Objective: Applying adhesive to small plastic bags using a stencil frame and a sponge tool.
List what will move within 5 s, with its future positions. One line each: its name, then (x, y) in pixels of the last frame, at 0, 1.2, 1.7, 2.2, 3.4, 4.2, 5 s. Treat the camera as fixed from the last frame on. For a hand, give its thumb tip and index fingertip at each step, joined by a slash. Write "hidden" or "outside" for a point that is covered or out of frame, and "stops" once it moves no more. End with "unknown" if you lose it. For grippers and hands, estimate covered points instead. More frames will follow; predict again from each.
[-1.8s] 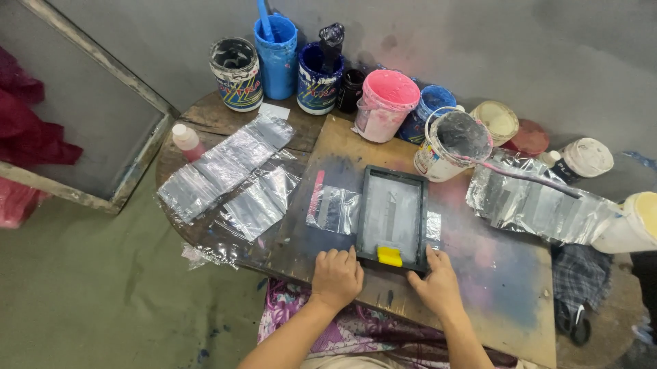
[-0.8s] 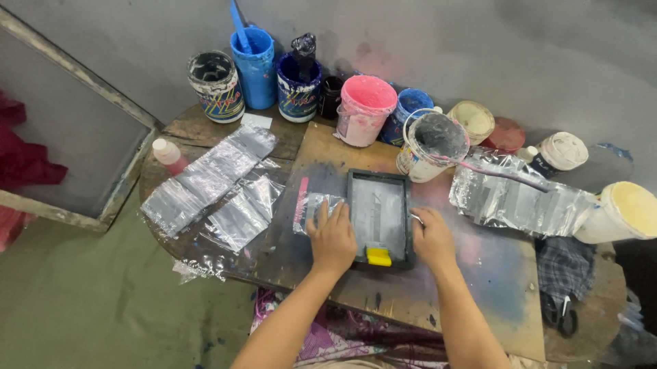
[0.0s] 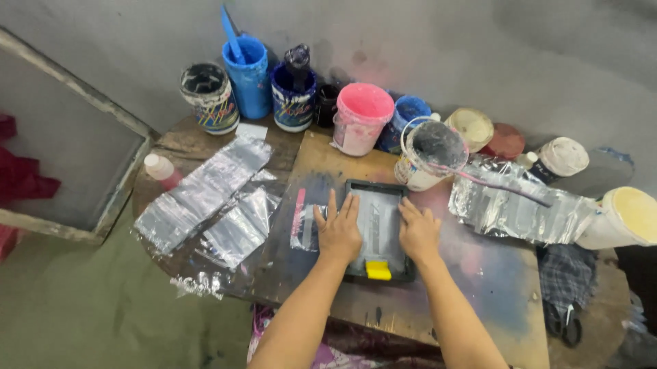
long pink stick: (491, 186) (497, 174) (501, 197) (507, 189) (487, 209) (453, 244) (451, 243)
right hand: (405, 220)/(400, 208) (494, 169)/(487, 166) (519, 204)/(513, 199) (509, 186)/(506, 181) (512, 224)/(495, 221) (470, 248)/(466, 250) (464, 245)/(461, 247)

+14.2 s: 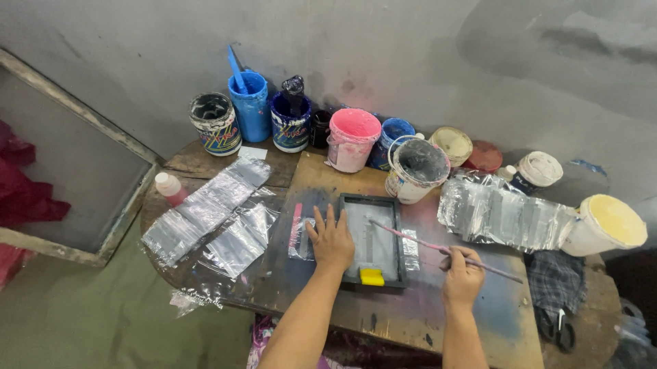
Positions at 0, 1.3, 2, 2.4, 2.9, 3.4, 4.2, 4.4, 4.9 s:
long pink stick: (446, 251) (443, 254) (447, 252) (450, 250) (442, 249) (441, 249) (442, 249) (439, 249) (502, 226)
right hand: (453, 248)/(448, 249) (446, 253)/(445, 253) (450, 250)/(447, 250) (453, 248)/(451, 249) (448, 247)/(446, 249) (454, 247)/(454, 250) (458, 246)/(456, 251) (454, 246)/(451, 250) (519, 223)/(516, 228)

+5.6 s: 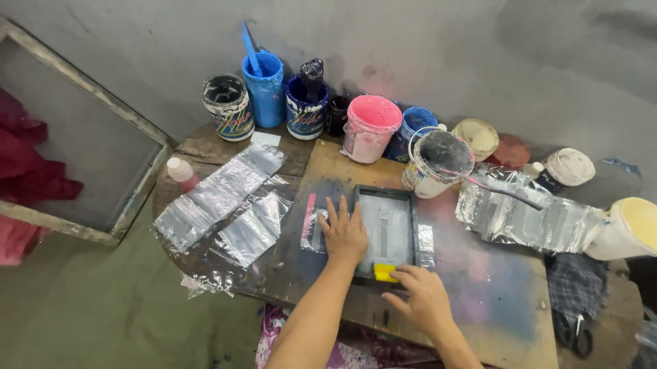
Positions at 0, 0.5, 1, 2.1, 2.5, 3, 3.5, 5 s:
yellow sponge squeegee: (386, 273) (394, 232) (390, 207) (388, 249) (384, 234) (391, 207) (383, 239) (393, 273)
right hand: (386, 293)/(390, 275) (402, 237)/(404, 239) (398, 208)/(400, 212) (400, 252)/(396, 252) (397, 237)/(391, 235) (401, 212)/(395, 210) (397, 244)/(387, 241) (405, 267)/(394, 272)

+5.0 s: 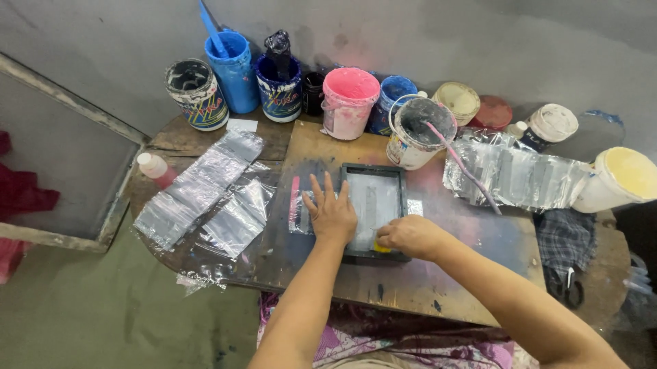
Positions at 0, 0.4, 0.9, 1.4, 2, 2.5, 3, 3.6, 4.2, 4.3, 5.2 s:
yellow sponge squeegee: (382, 246) (394, 243) (390, 215) (380, 223) (381, 180) (373, 207) (378, 180) (370, 219) (383, 186) (386, 178) (379, 173)
right hand: (393, 240)/(383, 245) (405, 238)/(393, 240) (395, 215)/(393, 210) (384, 222)/(381, 217) (386, 179)/(385, 174) (377, 205)/(375, 199) (383, 178)/(384, 173) (373, 217)/(368, 212) (388, 187)/(386, 181) (391, 176)/(390, 171) (383, 171)/(383, 165)

